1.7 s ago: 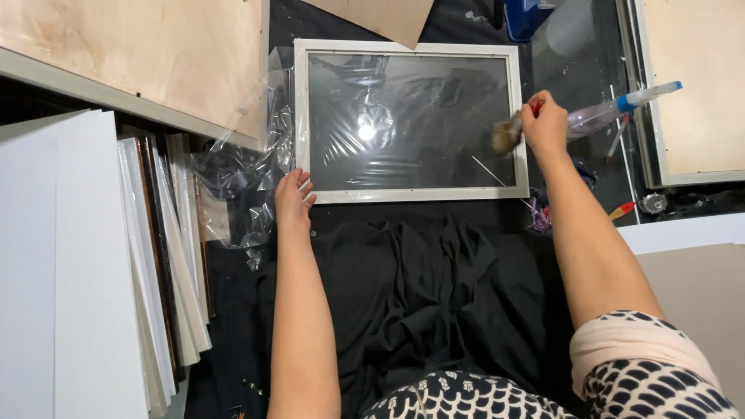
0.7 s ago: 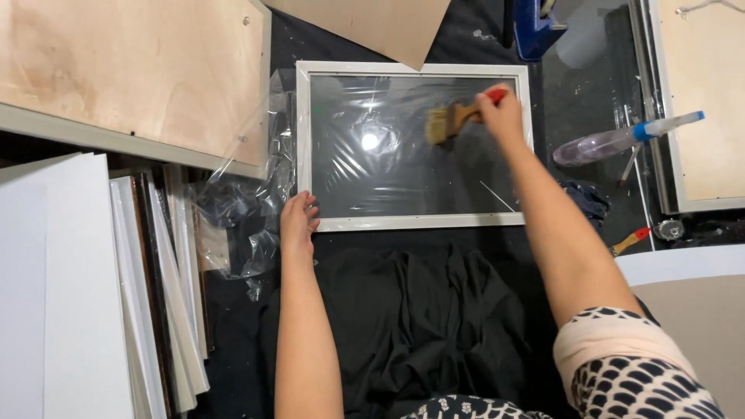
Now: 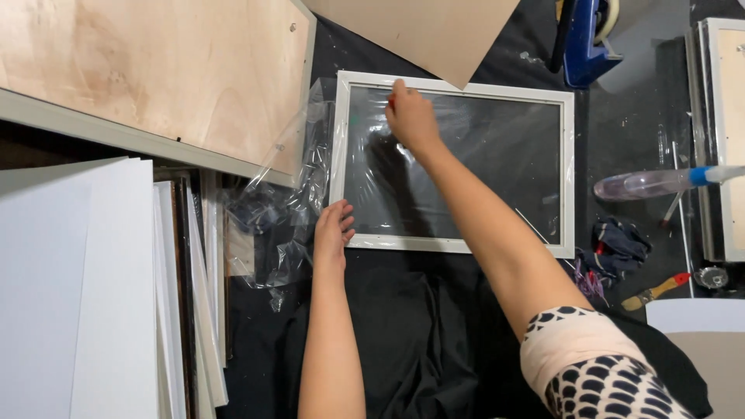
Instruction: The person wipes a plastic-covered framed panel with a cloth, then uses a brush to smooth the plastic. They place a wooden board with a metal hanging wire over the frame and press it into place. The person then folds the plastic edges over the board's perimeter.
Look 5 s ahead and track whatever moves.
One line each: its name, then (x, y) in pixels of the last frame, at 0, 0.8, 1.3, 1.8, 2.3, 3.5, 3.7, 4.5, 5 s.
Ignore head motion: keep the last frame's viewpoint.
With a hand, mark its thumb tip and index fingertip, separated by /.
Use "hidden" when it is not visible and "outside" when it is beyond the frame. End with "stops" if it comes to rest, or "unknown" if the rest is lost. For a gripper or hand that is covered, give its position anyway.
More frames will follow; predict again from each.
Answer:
wide paintbrush with red-tipped handle: (392, 106) (519, 98) (604, 77) (567, 134) (568, 233) (400, 225) (394, 210) (373, 94) (368, 183)
left hand: (339, 205)/(345, 201) (332, 200)/(339, 198) (333, 199)/(339, 197) (331, 199)/(336, 196) (329, 208)/(331, 206) (300, 232)/(304, 225) (297, 232)/(301, 224) (306, 212)/(311, 206) (306, 212)/(310, 207)
right hand: (389, 107)/(396, 98) (548, 81)/(553, 84) (607, 71)/(609, 73) (570, 127)/(577, 126) (574, 224)/(582, 223) (398, 230)/(404, 223) (383, 208)/(390, 205) (387, 96)/(383, 90) (384, 188)/(383, 179)

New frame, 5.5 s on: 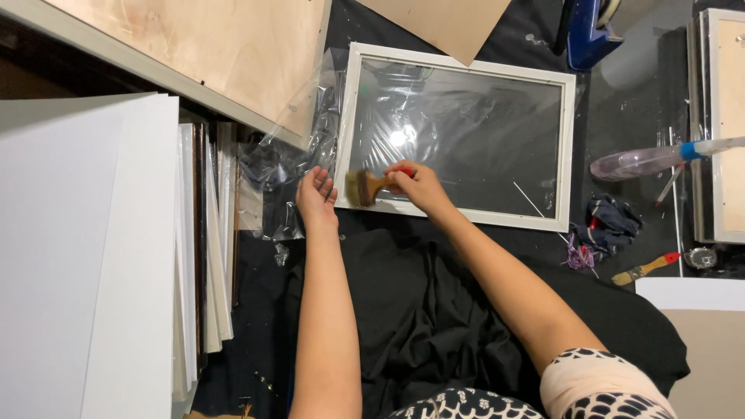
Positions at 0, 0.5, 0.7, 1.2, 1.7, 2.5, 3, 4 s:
wide paintbrush with red-tipped handle: (375, 184) (385, 70) (414, 73) (595, 94) (568, 114) (532, 206) (596, 202) (594, 197)
clear plastic sheet: (291, 161) (291, 161) (291, 161) (291, 161) (291, 161) (291, 161) (291, 161) (312, 146)
left hand: (313, 172)/(317, 169) (323, 167)/(327, 165) (321, 169)/(326, 167) (317, 170)/(322, 168) (318, 172)/(322, 171) (311, 187)/(314, 184) (310, 192)/(311, 189) (305, 130)/(285, 140)
right hand: (388, 175)/(383, 170) (394, 69)/(403, 72) (432, 75)/(438, 75) (599, 94)/(609, 96) (590, 117)/(592, 123) (559, 197)/(562, 203) (594, 220)/(606, 207) (595, 194)/(596, 192)

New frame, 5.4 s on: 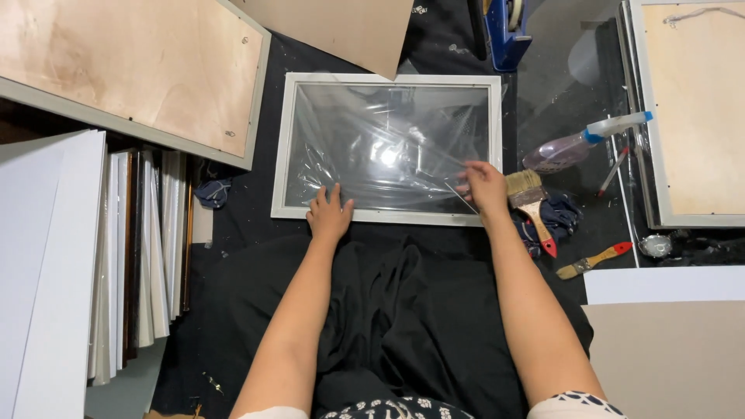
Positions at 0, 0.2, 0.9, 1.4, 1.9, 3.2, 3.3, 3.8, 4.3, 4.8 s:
clear plastic sheet: (393, 149) (389, 148) (389, 148) (385, 145) (381, 141) (392, 145) (390, 147) (432, 121) (432, 121) (436, 147)
wooden backing board with hanging wire: (343, 29) (343, 29) (343, 29) (343, 29) (343, 29) outside outside (286, 101) (354, 184) (294, 127)
left hand: (350, 200)/(336, 187) (356, 204)/(343, 188) (364, 206)/(354, 193) (311, 186)/(286, 172) (316, 156)/(295, 140) (356, 39)/(352, 39) (333, 40)/(326, 39) (420, 187)/(400, 165) (250, 181)/(246, 171) (261, 178)/(245, 175)
right hand: (467, 171)/(465, 163) (479, 187)/(481, 185) (462, 188)/(468, 171) (461, 184)/(469, 169) (467, 180)/(480, 171) (467, 160)/(473, 156) (467, 160)/(471, 158) (445, 144)/(423, 137) (495, 145)/(478, 144) (450, 182)/(459, 175)

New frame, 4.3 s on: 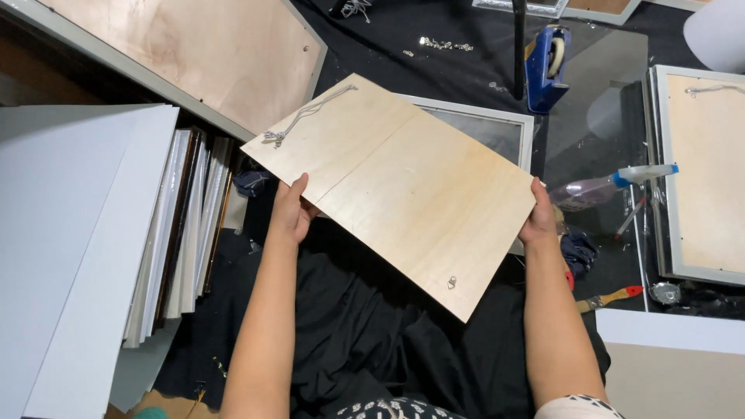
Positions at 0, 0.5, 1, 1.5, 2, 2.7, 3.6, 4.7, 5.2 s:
clear plastic sheet: (487, 135) (480, 167) (485, 165) (502, 163) (502, 163) hidden hidden hidden hidden
wooden backing board with hanging wire: (398, 190) (349, 129) (356, 137) (373, 142) (395, 148) (415, 151) (421, 159) stops
left hand: (304, 172)/(298, 163) (311, 171)/(294, 167) (318, 182)/(302, 178) (336, 184)/(323, 181) (355, 191)/(345, 187) (374, 195)/(363, 192) (331, 194)/(308, 198) (319, 203)/(318, 191) (320, 205)/(321, 191)
right hand: (532, 174)/(514, 171) (480, 204)/(488, 199) (477, 208)/(483, 194) (455, 207)/(461, 195) (470, 204)/(483, 202) (485, 204)/(498, 214) (487, 213)/(509, 210) stops

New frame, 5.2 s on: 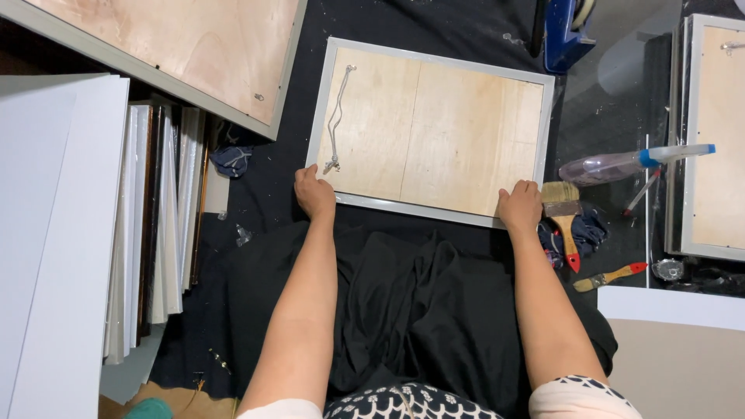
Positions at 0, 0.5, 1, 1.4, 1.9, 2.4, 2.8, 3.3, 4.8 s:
left hand: (316, 183)/(316, 168) (323, 181)/(323, 168) (356, 190)/(322, 163) (356, 188)/(323, 163) (368, 191)/(325, 156) (337, 162)/(330, 151) (330, 165)/(330, 153) (326, 157)/(331, 150) (329, 152)/(316, 154)
right hand: (502, 188)/(521, 185) (502, 188)/(526, 181) (468, 212)/(503, 175) (470, 212)/(502, 176) (472, 205)/(502, 176) (503, 184)/(532, 175) stops

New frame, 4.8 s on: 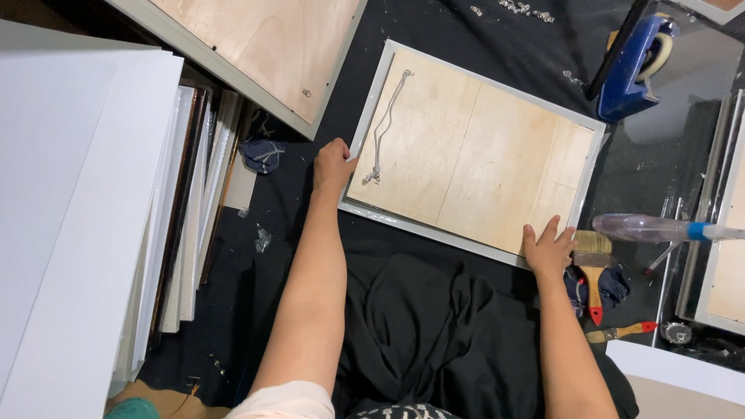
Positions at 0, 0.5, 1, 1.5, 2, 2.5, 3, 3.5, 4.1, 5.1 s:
left hand: (358, 159)/(345, 159) (349, 148)/(354, 145) (375, 156)/(370, 133) (357, 142)/(364, 133) (357, 138)/(365, 122) (360, 143)/(363, 116) stops
right hand: (528, 223)/(558, 218) (528, 224)/(559, 219) (529, 224)/(560, 220) (530, 225)/(560, 219) (556, 220)/(569, 208) (390, 146)/(374, 138) (378, 141)/(371, 135) (382, 148)/(368, 136) (376, 136)/(364, 131) (386, 141)/(373, 135)

